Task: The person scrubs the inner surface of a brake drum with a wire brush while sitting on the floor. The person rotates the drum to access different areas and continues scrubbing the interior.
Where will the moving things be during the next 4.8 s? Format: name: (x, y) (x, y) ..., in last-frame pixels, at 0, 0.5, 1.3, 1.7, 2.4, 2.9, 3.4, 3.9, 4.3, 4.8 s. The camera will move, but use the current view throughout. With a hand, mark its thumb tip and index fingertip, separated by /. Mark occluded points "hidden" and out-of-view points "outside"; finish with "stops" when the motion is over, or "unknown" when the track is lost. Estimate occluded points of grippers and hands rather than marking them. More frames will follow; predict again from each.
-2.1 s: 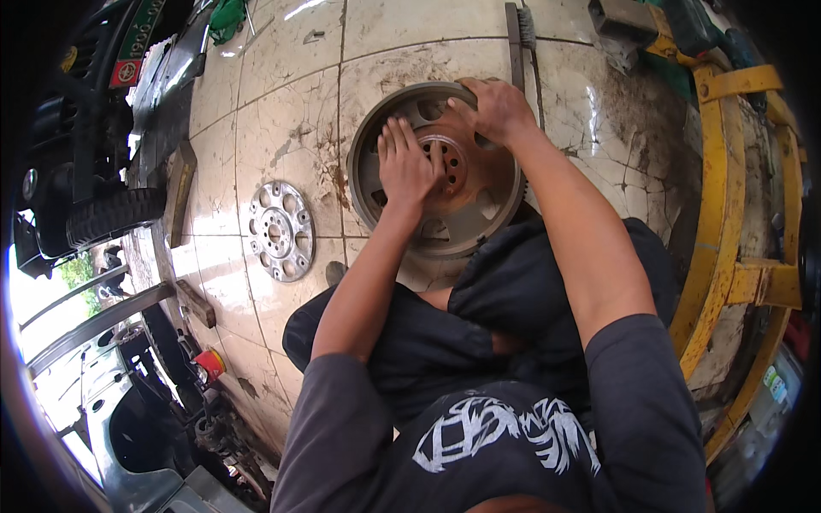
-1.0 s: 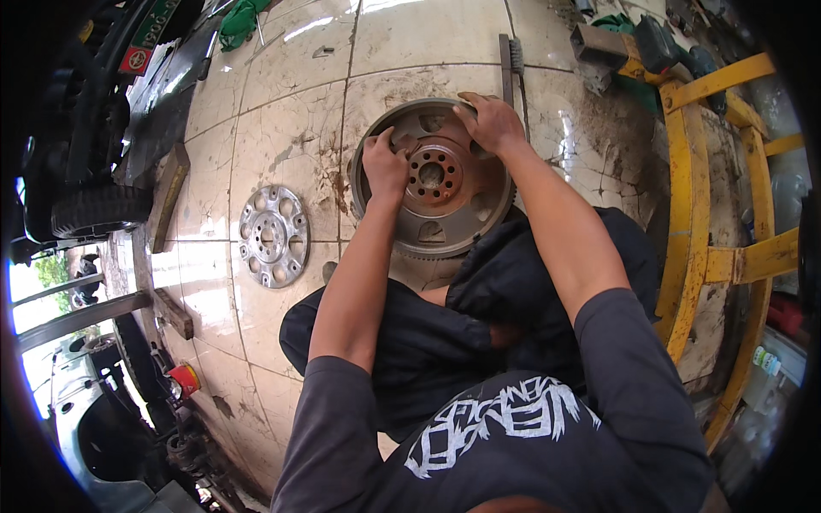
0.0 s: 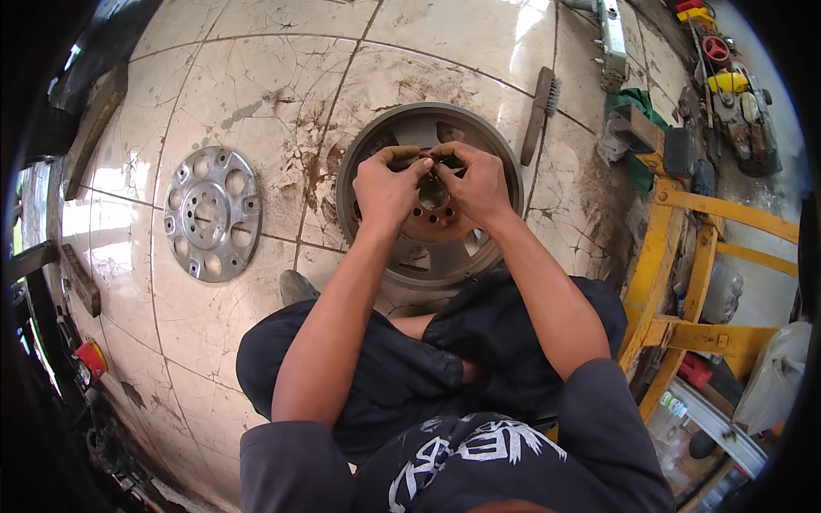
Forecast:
small dark piece of sandpaper: (430, 156) (457, 141) (416, 144) (436, 136) (433, 134) (439, 135) (421, 142) (423, 143) (421, 134) (423, 121)
left hand: (424, 161)/(413, 155) (379, 128)/(374, 122) (359, 126)/(357, 129) (357, 121)/(358, 125) stops
right hand: (433, 165)/(433, 151) (453, 146)/(452, 137) (426, 142)/(419, 135) (423, 143)/(417, 135) (426, 141)/(422, 133) (439, 137)/(434, 127) (424, 140)/(419, 132) (423, 142)/(421, 132) (419, 135)/(418, 128) (417, 125)/(417, 118)

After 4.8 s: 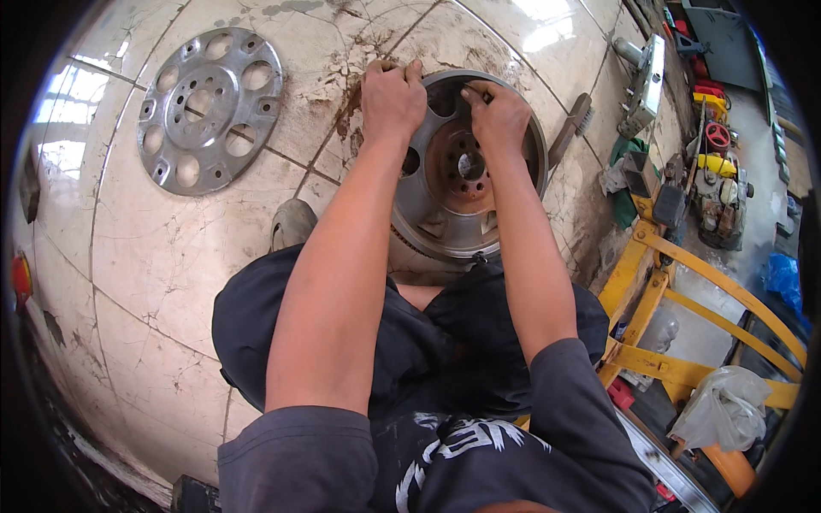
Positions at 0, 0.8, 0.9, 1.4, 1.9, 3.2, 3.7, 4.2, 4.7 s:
small dark piece of sandpaper: (473, 94) (465, 95) (456, 105) (468, 96) (478, 96) (493, 111) (481, 118) (540, 142) (527, 136)
left hand: (413, 62)/(405, 76) (413, 62)/(405, 74) (410, 63)/(403, 73) (412, 63)/(403, 74) (423, 68)/(403, 73) (421, 72)/(399, 72) (416, 70)/(397, 73) (416, 67)/(395, 67) (489, 108)/(477, 104)
right hand: (466, 95)/(468, 89) (456, 98)/(462, 91) (452, 102)/(459, 94) (457, 97)/(467, 92) (470, 95)/(475, 94) (488, 107)/(495, 106) (478, 111)/(484, 107) (528, 146)/(532, 135) (523, 140)/(522, 131)

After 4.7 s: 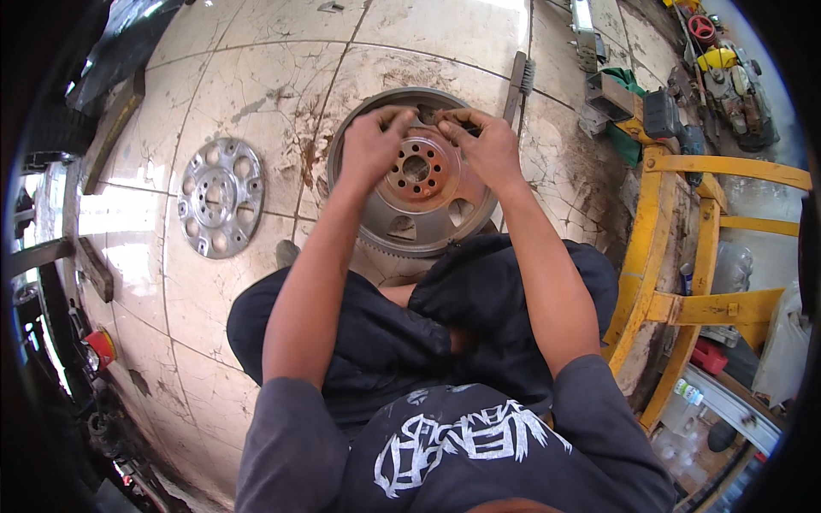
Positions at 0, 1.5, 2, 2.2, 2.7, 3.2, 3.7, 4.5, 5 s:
small dark piece of sandpaper: (449, 122) (466, 124) (419, 110) (421, 110) (425, 110) (429, 109) (403, 111) (436, 128) (462, 143)
left hand: (405, 117)/(402, 117) (360, 116)/(351, 110) (363, 114)/(361, 112) (360, 114)/(359, 112) (362, 112)/(358, 111) (361, 114)/(357, 113) (361, 114)/(359, 114) (338, 117)/(350, 116) (335, 108)/(338, 108)
right hand: (442, 127)/(446, 120) (456, 125)/(462, 117) (416, 110)/(414, 103) (408, 114)/(400, 108) (414, 110)/(410, 104) (417, 108)/(422, 102) (392, 114)/(389, 108) (380, 135)/(367, 129) (449, 150)/(450, 140)

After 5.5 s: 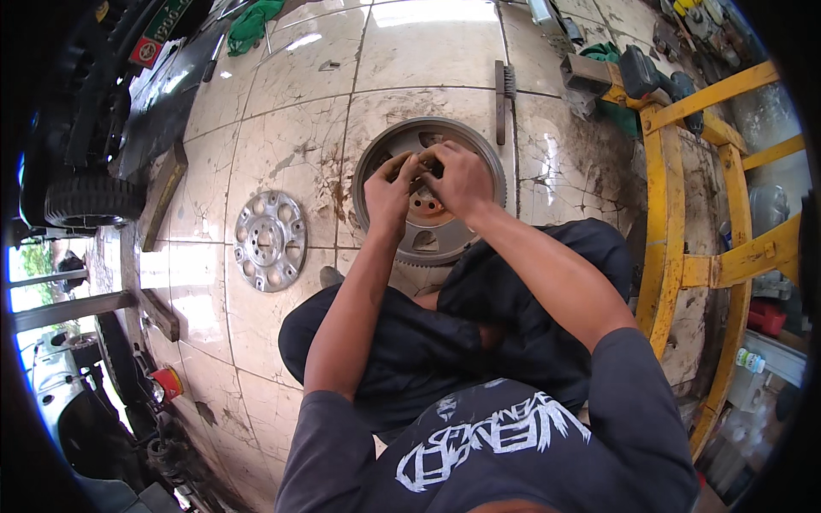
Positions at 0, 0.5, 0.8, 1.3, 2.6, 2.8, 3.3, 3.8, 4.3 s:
left hand: (411, 156)/(411, 155) (398, 147)/(396, 132) (415, 148)/(416, 134) (437, 141)/(439, 131) (397, 155)/(399, 142) (396, 163)/(403, 150) stops
right hand: (426, 169)/(425, 156) (467, 115)/(476, 109) (452, 104)/(461, 102) (460, 99)/(467, 97) (469, 122)/(478, 121) (469, 133)/(485, 133) (459, 133)/(478, 136) stops

